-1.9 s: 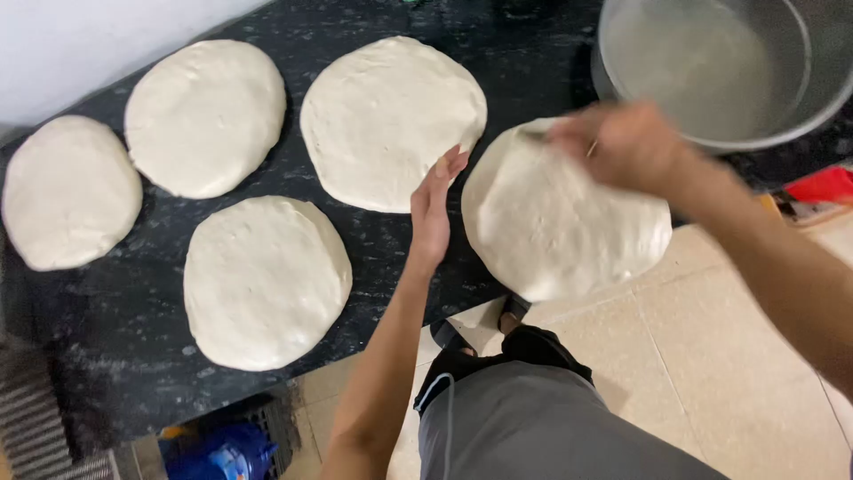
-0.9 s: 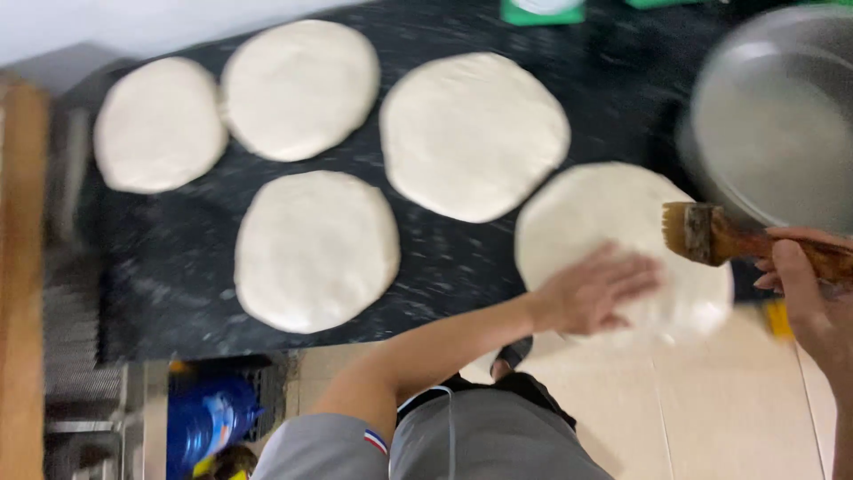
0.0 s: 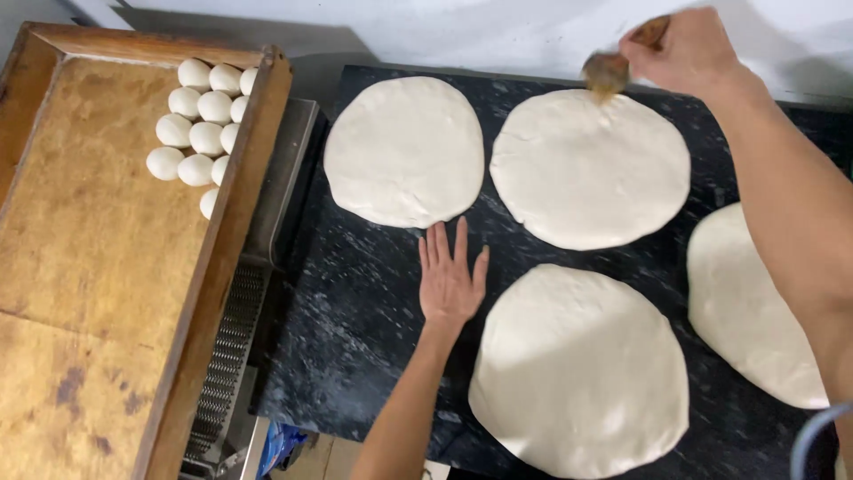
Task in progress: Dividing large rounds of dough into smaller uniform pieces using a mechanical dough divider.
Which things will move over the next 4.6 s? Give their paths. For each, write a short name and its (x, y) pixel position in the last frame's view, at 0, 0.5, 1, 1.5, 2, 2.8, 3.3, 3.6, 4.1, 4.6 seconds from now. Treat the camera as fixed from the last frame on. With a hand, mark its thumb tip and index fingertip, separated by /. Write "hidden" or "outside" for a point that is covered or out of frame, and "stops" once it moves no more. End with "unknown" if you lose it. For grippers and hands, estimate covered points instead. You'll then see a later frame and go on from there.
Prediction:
wooden pastry brush: (629, 56) (713, 92) (660, 275) outside hidden hidden hidden outside stops
left hand: (484, 253)/(458, 219) (484, 254)/(459, 221) (480, 251)/(463, 224) (671, 315)/(661, 281) outside outside outside outside outside outside
right hand: (611, 58)/(613, 61) (710, 82)/(708, 98) (648, 281)/(647, 267) outside outside outside outside outside outside outside

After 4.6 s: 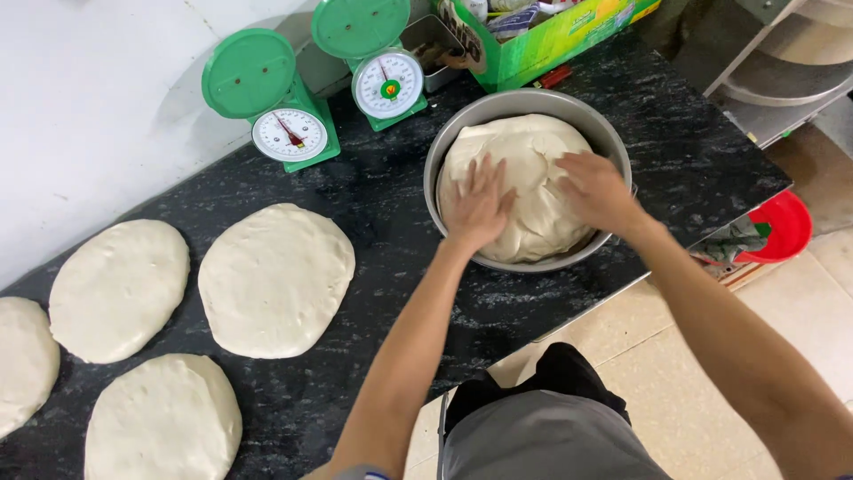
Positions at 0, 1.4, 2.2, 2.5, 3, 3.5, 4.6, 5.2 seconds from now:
large dough round: (522, 187) (549, 239) (550, 227) (551, 228) (554, 221) (555, 221) (546, 227) (553, 252)
round metal pan: (528, 181) (528, 181) (528, 181) (528, 181) (528, 181) (561, 216) (549, 224) (550, 258)
left hand: (517, 192)/(508, 163) (550, 193)/(552, 160) (531, 163)/(545, 151) (507, 190)/(494, 167) (497, 191)/(483, 169) (439, 227)/(444, 204) (445, 177)/(434, 167) (504, 208)/(475, 232)
right hand: (560, 184)/(555, 162) (549, 217)/(566, 179) (548, 186)/(551, 158) (512, 224)/(516, 175) (495, 202)/(488, 167) (478, 258)/(467, 223) (645, 193)/(670, 159) (624, 198)/(625, 167)

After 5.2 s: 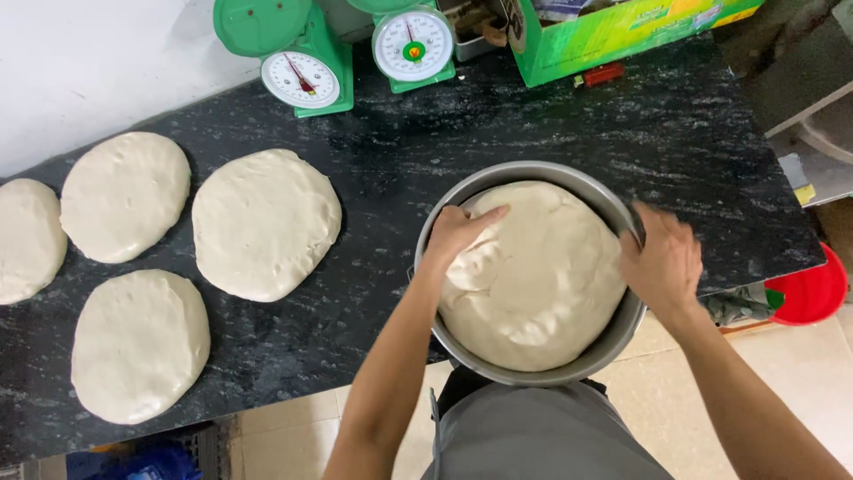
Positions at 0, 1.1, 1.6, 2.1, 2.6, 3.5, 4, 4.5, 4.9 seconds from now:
large dough round: (530, 275) (538, 309) (520, 276) (524, 272) (523, 278) (519, 275) (520, 279) (524, 271) (523, 271)
left hand: (499, 212)/(468, 226) (493, 294)/(497, 269) (498, 230)/(489, 194) (500, 251)/(496, 213) (511, 243)/(488, 201) (521, 228)/(521, 186) (510, 232)/(518, 193) (511, 227)/(521, 189) (510, 217)/(520, 186)
right hand: (625, 235)/(637, 203) (607, 324)/(582, 284) (502, 227)/(502, 191) (502, 245)/(508, 200) (493, 245)/(494, 204) (531, 236)/(559, 196) (515, 239)/(534, 197) (511, 230)/(529, 192) (513, 248)/(531, 212)

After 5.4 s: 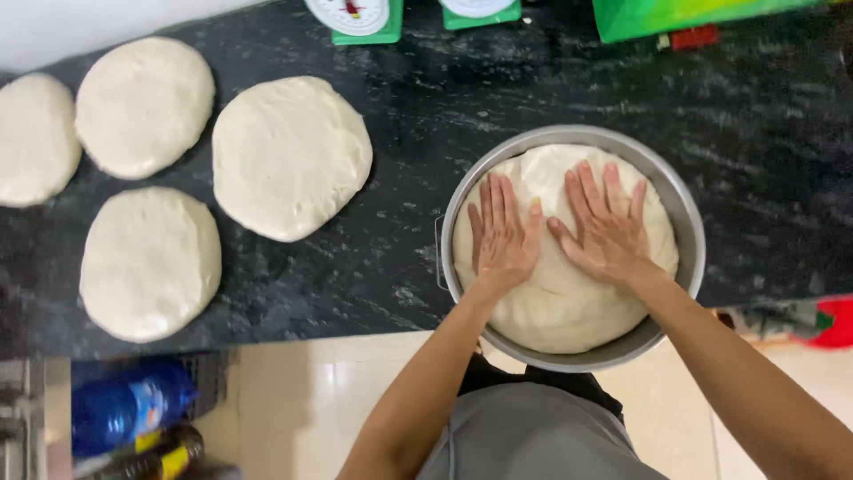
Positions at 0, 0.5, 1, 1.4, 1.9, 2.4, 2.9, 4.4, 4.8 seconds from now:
large dough round: (565, 248) (562, 242) (569, 248) (558, 242) (552, 232) stops
round metal pan: (572, 248) (572, 248) (572, 248) (567, 241) (561, 231) stops
left hand: (534, 203)/(499, 173) (503, 238)/(460, 223) (492, 275)/(467, 255) (473, 288)/(438, 275) (538, 203)/(517, 163) (493, 199)/(472, 173) (514, 201)/(476, 179) (551, 186)/(555, 141) (554, 186)/(559, 139)
right hand: (552, 226)/(572, 173) (507, 232)/(485, 185) (483, 235)/(458, 206) (596, 140)/(586, 115) (564, 201)/(561, 152) (504, 203)/(487, 161) (504, 198)/(485, 160) (565, 191)/(581, 146) (548, 230)/(570, 181)

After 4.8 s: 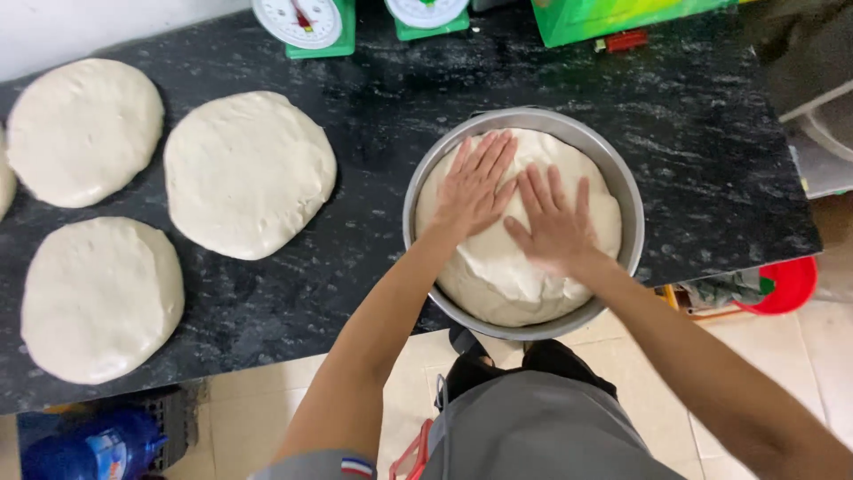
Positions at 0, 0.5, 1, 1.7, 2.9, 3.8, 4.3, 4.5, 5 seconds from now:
large dough round: (517, 227) (514, 221) (510, 214) (516, 223) (513, 221) (509, 221) (496, 217) (488, 218) (487, 214)
round metal pan: (522, 224) (513, 222) (513, 215) (520, 219) (520, 219) (516, 213) (494, 210) stops
left hand: (511, 180)/(510, 135) (413, 163)/(421, 126) (385, 223)/(378, 193) (468, 212)/(437, 192) (467, 215)/(445, 181) (433, 281)/(404, 274) (409, 223)/(385, 200) (440, 237)/(399, 242) (441, 224)/(393, 227)
right hand: (509, 222)/(524, 174) (468, 253)/(460, 205) (449, 291)/(428, 248) (488, 255)/(465, 210) (491, 239)/(466, 198) (535, 128)/(526, 95) (556, 181)/(566, 128) (444, 192)/(428, 148) (430, 194)/(414, 152)

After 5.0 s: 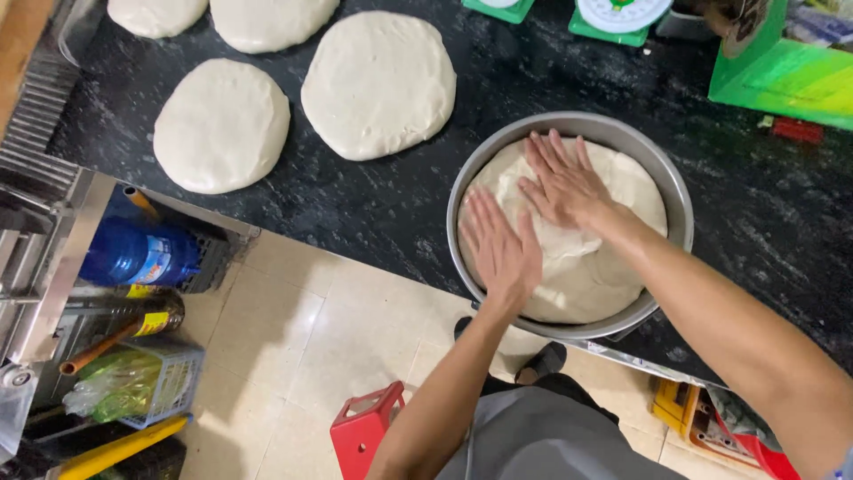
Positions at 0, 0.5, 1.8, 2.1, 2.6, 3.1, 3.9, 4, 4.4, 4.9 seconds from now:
large dough round: (562, 229) (561, 231) (559, 231) (569, 234) (570, 252) stops
round metal pan: (570, 225) (570, 225) (567, 226) (578, 230) (581, 251) stops
left hand: (516, 215)/(472, 197) (543, 202)/(526, 162) (470, 241)/(442, 225) (462, 161)/(453, 142) (549, 216)/(535, 172) (543, 215)/(539, 172) (536, 221)/(521, 180) (536, 219)/(524, 179) (537, 221)/(524, 181) (590, 218)/(612, 180)
right hand: (521, 185)/(527, 142) (539, 206)/(542, 160) (635, 163)/(647, 150) (678, 252)/(697, 242) (563, 209)/(580, 165) (554, 217)/(567, 175) (536, 209)/(539, 168) (537, 209)/(544, 167) (556, 202)/(570, 164) (594, 234)/(640, 204)

